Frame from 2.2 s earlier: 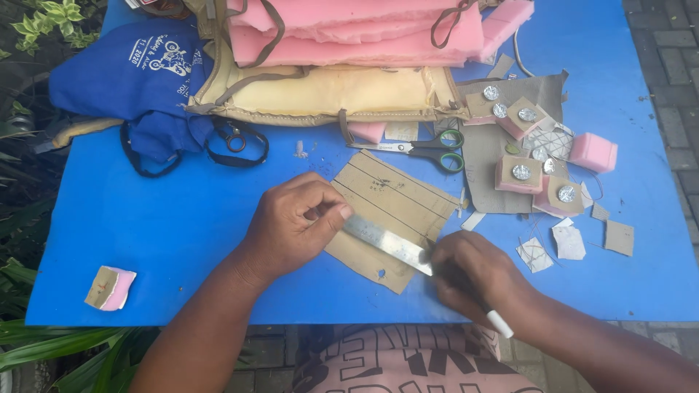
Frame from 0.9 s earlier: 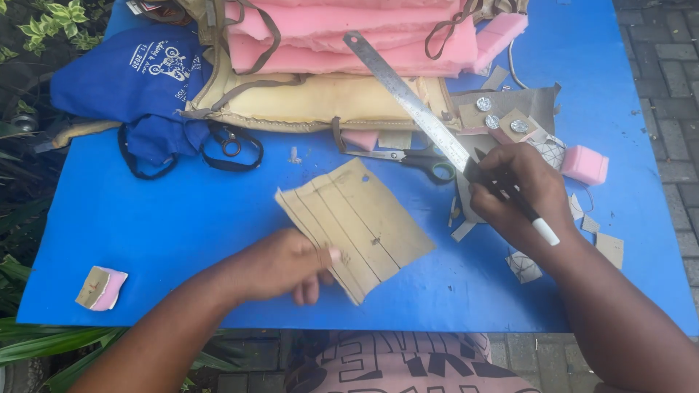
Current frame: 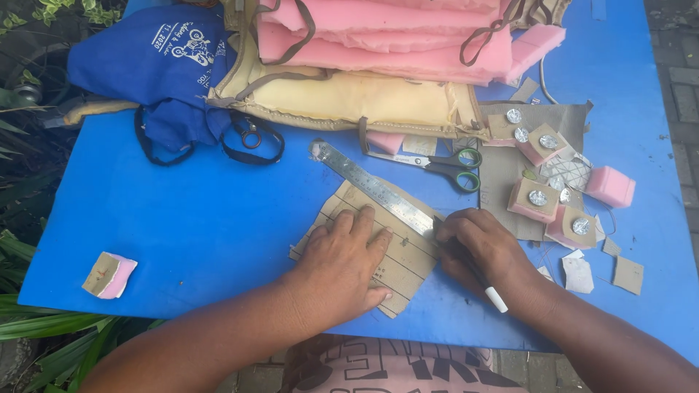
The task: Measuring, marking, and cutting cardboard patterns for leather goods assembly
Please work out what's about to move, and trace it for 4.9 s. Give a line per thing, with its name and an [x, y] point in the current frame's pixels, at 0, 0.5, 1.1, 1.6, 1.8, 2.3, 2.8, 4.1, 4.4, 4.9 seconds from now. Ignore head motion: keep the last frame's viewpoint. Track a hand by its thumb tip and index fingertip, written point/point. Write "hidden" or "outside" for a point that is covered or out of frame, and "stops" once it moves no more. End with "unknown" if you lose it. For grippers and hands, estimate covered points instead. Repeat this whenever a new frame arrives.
tan sheet with drawn lines: [382, 242] [386, 244] [392, 245] [394, 244] [392, 244] [392, 248] [389, 256] [392, 254] [390, 248] [394, 245]
steel ruler: [388, 198] [386, 200] [385, 199] [387, 198] [385, 198] [382, 199] [338, 175] [343, 176] [389, 204] [401, 207]
black pen with white cap: [474, 270] [478, 266] [489, 258] [484, 259] [481, 261] [480, 210] [395, 179] [412, 187] [496, 234] [483, 268]
left hand: [390, 298]/[384, 232] [388, 296]/[387, 233] [402, 283]/[396, 221] [402, 284]/[395, 222] [402, 284]/[395, 221] [402, 286]/[395, 222] [399, 285]/[391, 221] [401, 284]/[393, 221] [402, 284]/[394, 220] [392, 241]/[378, 200]
right hand: [449, 249]/[442, 238] [448, 244]/[443, 236] [457, 235]/[450, 227] [453, 240]/[448, 225] [455, 243]/[449, 226] [435, 204]/[435, 196] [367, 183]/[364, 173] [384, 194]/[379, 187] [463, 236]/[456, 226] [469, 258]/[460, 242]

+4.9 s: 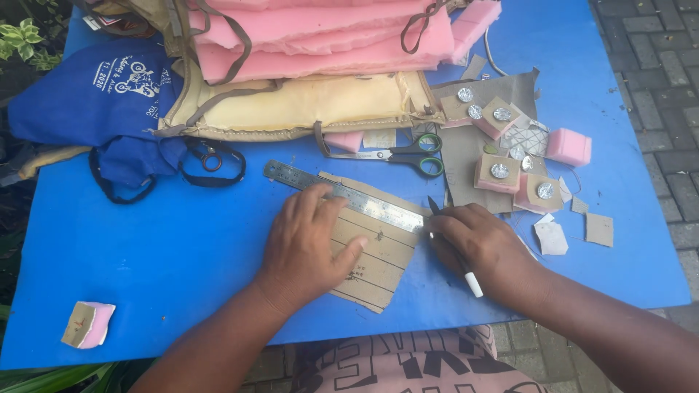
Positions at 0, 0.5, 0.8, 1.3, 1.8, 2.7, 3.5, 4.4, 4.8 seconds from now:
tan sheet with drawn lines: [366, 242] [357, 242] [358, 249] [356, 251] [356, 264] [354, 264] [347, 253] [337, 166] [317, 222]
steel ruler: [366, 204] [417, 177] [399, 206] [465, 119] [447, 118] [441, 106] [475, 135] stops
black pen with white cap: [455, 249] [535, 199] [530, 233] [562, 180] [483, 169] [432, 143] hidden hidden hidden
scissors with black and green handles: [393, 156] [393, 156] [393, 156] [393, 156] [393, 156] [393, 156] [390, 155] [417, 152] [435, 119]
left hand: [363, 239]/[342, 201] [334, 216]/[310, 185] [317, 213]/[316, 187] [346, 207]/[340, 191] [356, 220]/[363, 219] [360, 214]/[365, 217] [347, 207]/[354, 207] [301, 152]/[300, 133] [319, 179]/[325, 173]
right hand: [441, 241]/[430, 227] [490, 202]/[492, 189] [469, 240]/[480, 217] [516, 174]/[522, 175] [457, 161]/[471, 170] [448, 154]/[444, 142] [428, 165]/[429, 152] [448, 193]/[472, 175] [455, 166]/[471, 154]

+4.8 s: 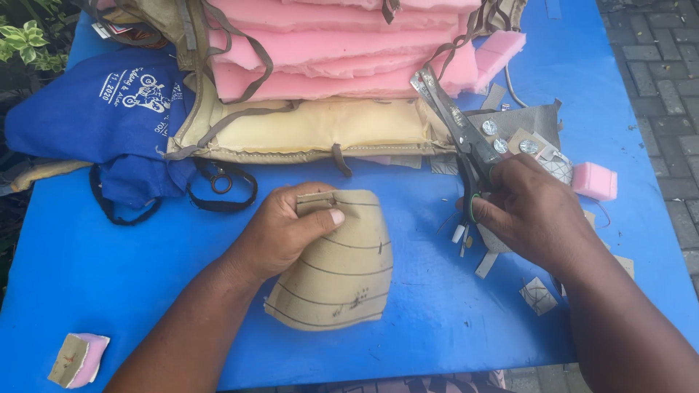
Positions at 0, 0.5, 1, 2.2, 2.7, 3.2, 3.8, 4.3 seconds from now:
tan sheet with drawn lines: [336, 262] [353, 177] [361, 181] [272, 158] [292, 162] [305, 161] [310, 160] [316, 161]
scissors with black and green handles: [463, 158] [451, 178] [412, 172] [399, 221] [384, 235] [399, 214] [401, 212] [405, 210]
left hand: [340, 216]/[346, 209] [351, 195]/[351, 187] [403, 271]/[397, 220] [321, 178]/[321, 169] [351, 185]/[353, 179] [373, 172]/[373, 178] [378, 180]/[378, 189] [383, 183]/[380, 188]
right hand: [479, 205]/[496, 194] [438, 214]/[438, 208] [413, 219]/[414, 207] [409, 281]/[396, 272] [390, 292]/[387, 292] [402, 266]/[401, 273] [408, 262]/[406, 270] [414, 263]/[411, 264]

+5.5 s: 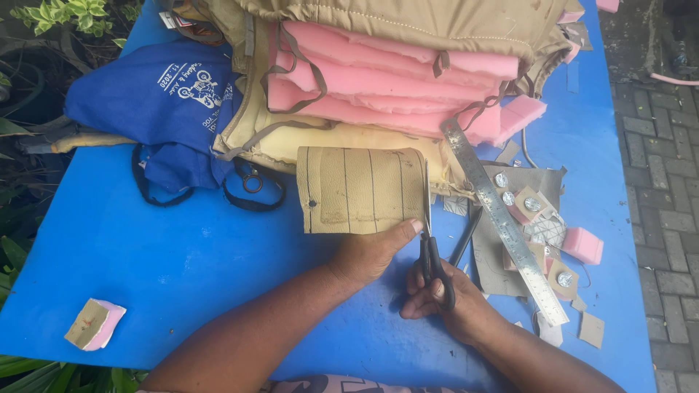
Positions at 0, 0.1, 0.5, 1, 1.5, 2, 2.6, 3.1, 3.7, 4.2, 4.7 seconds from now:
tan sheet with drawn lines: [360, 190] [360, 188] [365, 191] [372, 193] [375, 195] [379, 195] [384, 195] [395, 196] [448, 247] [399, 268] [440, 244]
scissors with black and green handles: [427, 237] [428, 235] [431, 235] [435, 237] [439, 235] [439, 232] [442, 230] [451, 224] [534, 222] [457, 241] [508, 204]
left hand: [417, 220]/[421, 213] [417, 218]/[419, 215] [420, 224]/[424, 216] [424, 231]/[426, 228] [426, 235]/[432, 228] [429, 239]/[432, 265] [427, 236]/[433, 213] [432, 249]/[433, 268] [417, 249]/[452, 252] [391, 200]/[424, 217] [396, 240]/[424, 239]
right hand: [437, 285]/[418, 283] [436, 282]/[417, 282] [436, 279]/[417, 281] [440, 284]/[418, 281] [440, 280]/[422, 279] [437, 275]/[425, 276] [441, 276]/[431, 280] [451, 268]/[425, 266] [458, 245]/[457, 223] [431, 276]/[433, 242] [471, 230]/[485, 200]

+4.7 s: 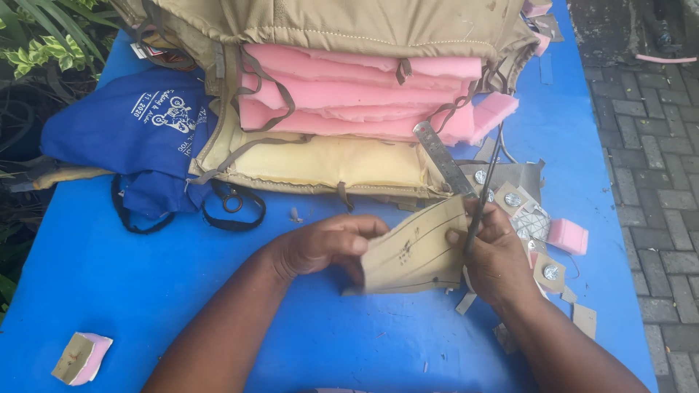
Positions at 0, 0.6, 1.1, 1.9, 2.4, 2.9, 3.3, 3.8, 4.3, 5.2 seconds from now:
tan sheet with drawn lines: [415, 251] [396, 207] [372, 190] [336, 180] [304, 192] [358, 210] [432, 155] [377, 196] [378, 202] [381, 205]
scissors with black and green handles: [481, 205] [485, 198] [448, 200] [425, 234] [402, 256] [408, 265] [426, 287] [434, 311] [430, 286] [431, 283]
left hand: [364, 254]/[397, 248] [363, 202]/[371, 190] [398, 243]/[385, 200] [370, 203]/[379, 211] [349, 202]/[355, 203] [386, 249]/[388, 262] [459, 198]/[460, 191] [406, 229]/[414, 230] [408, 244]/[417, 251] [420, 248]/[417, 261]
right hand: [447, 234]/[459, 203] [457, 229]/[468, 202] [429, 240]/[436, 217] [428, 284]/[409, 288] [407, 302]/[393, 309] [413, 298]/[398, 311] [430, 332]/[411, 343] [440, 356]/[421, 375] [437, 333]/[417, 340] [437, 328]/[422, 340]

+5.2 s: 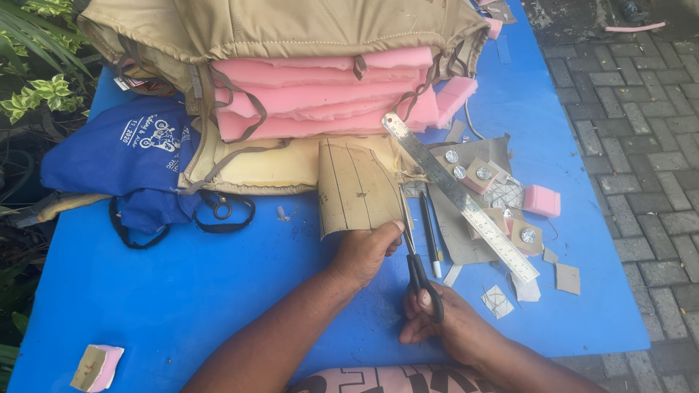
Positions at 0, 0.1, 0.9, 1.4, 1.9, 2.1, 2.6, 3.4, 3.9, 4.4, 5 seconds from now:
tan sheet with drawn lines: [358, 190] [359, 188] [364, 190] [359, 188] [365, 189] [365, 189] [365, 193] [369, 196] [368, 198] [372, 201] [375, 204]
left hand: [399, 225]/[398, 237] [399, 223]/[397, 238] [404, 233]/[391, 254] [391, 210]/[388, 204] [395, 211]/[396, 216] [396, 211]/[395, 213] [397, 215]/[396, 222] [402, 220]/[400, 227] [400, 223]/[397, 216] [404, 215]/[395, 194] [407, 220]/[403, 203]
right hand: [421, 293]/[412, 310] [419, 291]/[415, 310] [421, 287]/[411, 306] [412, 290]/[404, 304] [414, 292]/[406, 302] [415, 293]/[407, 306] [415, 292]/[409, 306] [421, 287]/[410, 301] [418, 288]/[410, 299] [421, 282]/[405, 297] [424, 287]/[403, 300]

